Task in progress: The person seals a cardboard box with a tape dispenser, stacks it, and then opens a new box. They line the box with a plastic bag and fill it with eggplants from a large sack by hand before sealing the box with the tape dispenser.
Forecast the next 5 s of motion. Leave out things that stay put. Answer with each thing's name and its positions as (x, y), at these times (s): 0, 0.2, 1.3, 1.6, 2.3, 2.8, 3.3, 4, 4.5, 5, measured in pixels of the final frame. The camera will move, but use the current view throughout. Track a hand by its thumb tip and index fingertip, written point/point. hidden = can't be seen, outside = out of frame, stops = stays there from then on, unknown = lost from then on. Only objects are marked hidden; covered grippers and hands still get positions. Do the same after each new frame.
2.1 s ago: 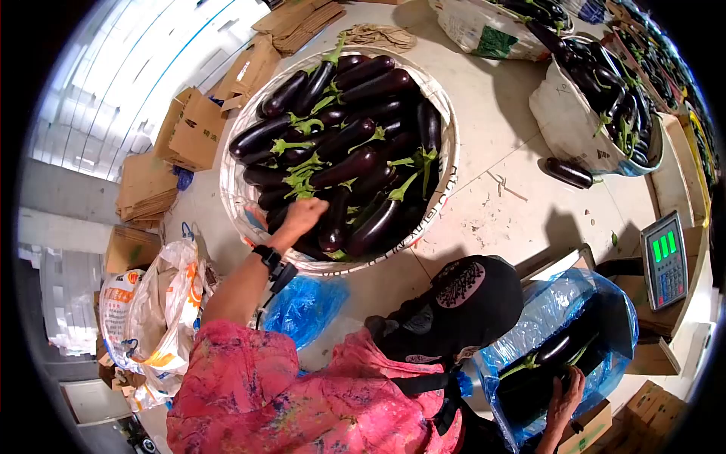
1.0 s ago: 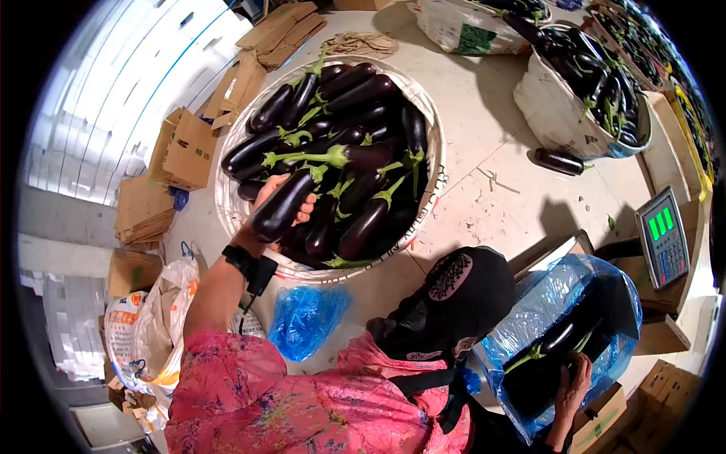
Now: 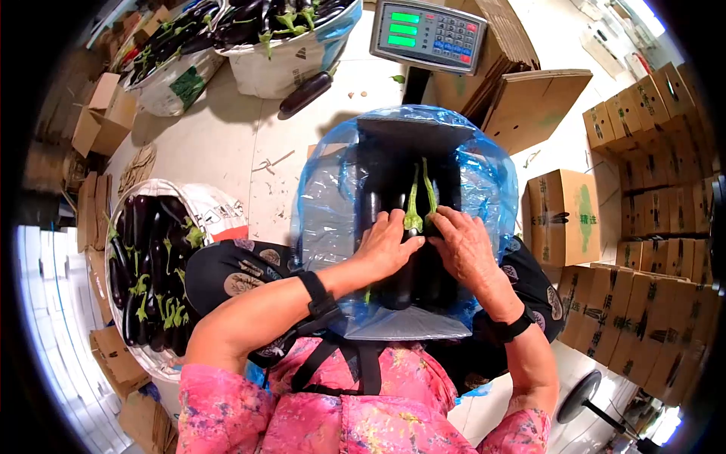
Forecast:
dark purple eggplant: (400, 270) (404, 268) (404, 247) stops
blue plastic liner bag: (406, 221) (406, 221) (406, 221) (406, 221) (406, 221) (406, 221) (409, 216) (403, 227) (396, 242) (396, 242)
left hand: (419, 242)/(399, 223) (418, 239)/(401, 217) (367, 205)/(381, 168) (369, 195)/(384, 161) (359, 203)/(374, 173) (345, 142)/(346, 104) (394, 126)/(395, 119) (376, 134)/(389, 123) (344, 166)/(346, 139) (364, 217)/(364, 193)
right hand: (434, 242)/(433, 217) (436, 243)/(434, 216) (462, 209)/(468, 189) (454, 214)/(459, 193) (441, 220)/(443, 195) (490, 186)/(504, 161) (499, 166)/(520, 140) (497, 197)/(505, 189) (487, 253)/(508, 225) (472, 300)/(477, 272)

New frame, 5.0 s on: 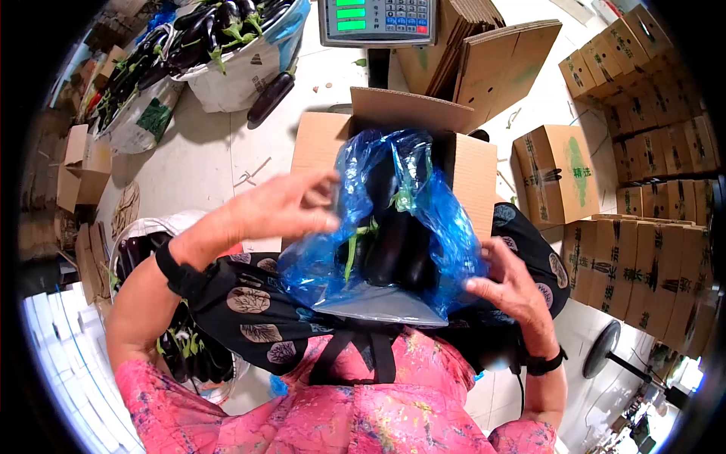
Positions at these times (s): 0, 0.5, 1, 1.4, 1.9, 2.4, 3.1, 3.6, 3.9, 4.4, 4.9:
blue plastic liner bag: (383, 233) (382, 226) (371, 232) (385, 229) (377, 200) (383, 205) (391, 205) (410, 180) (406, 189) (408, 199) (390, 224)
left hand: (336, 222)/(334, 195) (314, 260)/(312, 266) (331, 290)/(326, 284) (352, 239)/(353, 239) (412, 218)/(410, 220) (362, 208)/(383, 140) (396, 254)/(386, 250) (445, 235)/(448, 221) (404, 309)/(406, 306) (393, 177)/(401, 172) (389, 203)/(375, 203)
right hand: (467, 284)/(469, 252) (477, 321)/(467, 319) (430, 320)/(432, 311) (478, 241)/(472, 252) (429, 273)/(436, 220) (409, 216)/(395, 203) (417, 194)/(406, 190) (378, 196)/(379, 196) (382, 230)/(384, 227) (396, 242)/(388, 226) (406, 182)/(403, 171)

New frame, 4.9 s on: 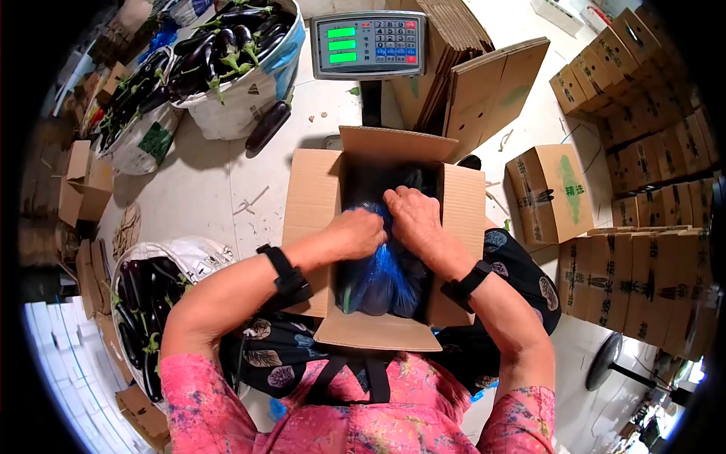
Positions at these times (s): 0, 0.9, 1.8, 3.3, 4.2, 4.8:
blue plastic liner bag: (382, 255) (377, 260) (393, 239) (393, 239) hidden hidden
cardboard box: (387, 238) (387, 246) (384, 245) (379, 232) stops
left hand: (381, 236)/(368, 235) (363, 169)/(387, 146) (374, 269)/(376, 197) (364, 191)/(346, 128) (397, 186)/(394, 143) (395, 183)/(394, 145)
right hand: (397, 215)/(394, 204) (374, 255)/(391, 232) (400, 298)/(408, 269) (377, 315)/(385, 257) (373, 322)/(378, 260) (533, 277)/(539, 262)

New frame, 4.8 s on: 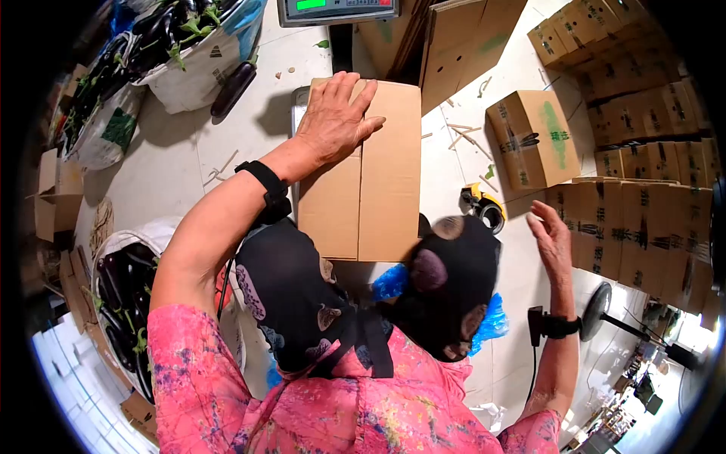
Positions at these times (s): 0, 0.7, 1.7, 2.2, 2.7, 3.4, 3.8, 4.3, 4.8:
yellow tape dispenser: (483, 207) (483, 206) (499, 146) (454, 115) (394, 104) (365, 153) stops
left hand: (376, 121)/(372, 82) (365, 125)/(373, 86) (366, 120)/(367, 82) (388, 71)/(394, 77) (345, 80)/(356, 96) (248, 149)/(254, 165) (286, 159)/(285, 169) (303, 162)/(300, 155) (306, 141)/(309, 137)
right hand: (530, 218)/(534, 203) (492, 220)/(502, 204) (500, 162)/(495, 134) (435, 156)/(454, 100) (399, 152)/(410, 94) (397, 177)/(386, 128) (391, 177)/(377, 129) (397, 179)/(379, 127) (392, 175)/(376, 126)

